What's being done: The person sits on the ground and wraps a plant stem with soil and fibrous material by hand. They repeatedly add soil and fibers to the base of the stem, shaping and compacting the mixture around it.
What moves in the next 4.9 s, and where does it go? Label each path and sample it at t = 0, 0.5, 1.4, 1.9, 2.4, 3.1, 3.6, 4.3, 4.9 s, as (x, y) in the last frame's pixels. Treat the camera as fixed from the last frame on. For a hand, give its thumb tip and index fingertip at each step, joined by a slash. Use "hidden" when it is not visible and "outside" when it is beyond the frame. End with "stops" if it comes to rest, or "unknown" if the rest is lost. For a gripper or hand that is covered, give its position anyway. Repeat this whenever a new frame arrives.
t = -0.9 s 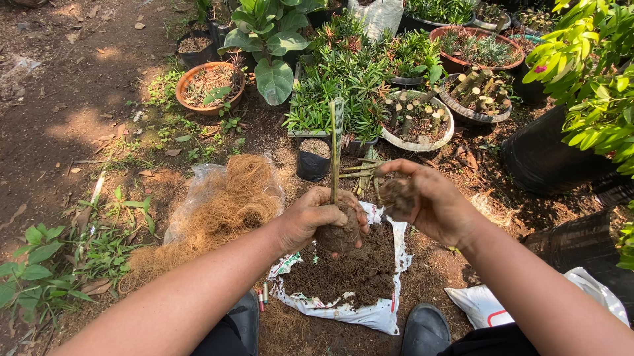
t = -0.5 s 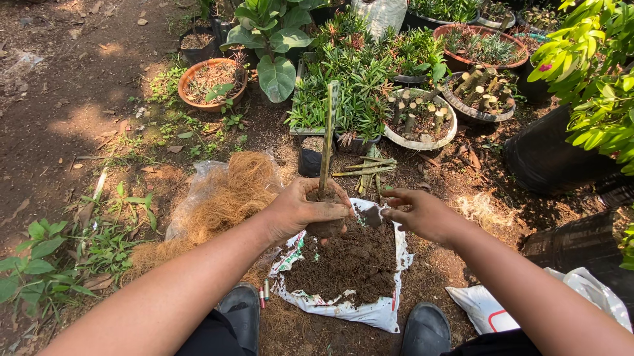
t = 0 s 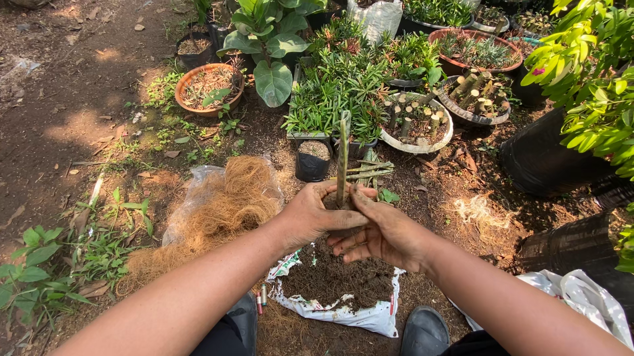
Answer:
plant stem with soil ball: (342, 186) (349, 180) (355, 187) (347, 180) (356, 183) (348, 174) (358, 177) stops
left hand: (361, 219)/(368, 193) (364, 216)/(368, 184) (359, 245)/(375, 219) (363, 235)/(367, 211) (368, 244)/(380, 194) (368, 230)/(366, 198) (370, 232)/(376, 203) (362, 242)/(375, 205) (370, 232)/(369, 199)
right hand: (358, 191)/(334, 219) (360, 189)/(336, 212) (348, 215)/(330, 206) (344, 207)/(335, 197) (358, 194)/(342, 210) (361, 193)/(341, 200) (347, 204)/(340, 198) (356, 210)/(340, 210) (350, 205)/(338, 208)

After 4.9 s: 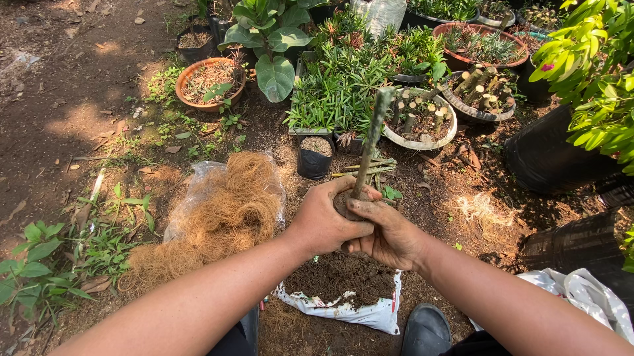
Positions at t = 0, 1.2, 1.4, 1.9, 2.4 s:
plant stem with soil ball: (362, 176) (352, 172) (348, 166) (361, 176) (357, 164)
left hand: (373, 230)/(373, 197) (368, 224)/(369, 190) (372, 214)/(356, 177) (368, 233)/(373, 203) (376, 223)/(363, 169)
right hand: (354, 202)/(340, 206) (346, 198)/(337, 207) (356, 187)/(337, 193) (348, 206)/(340, 208) (354, 189)/(340, 188)

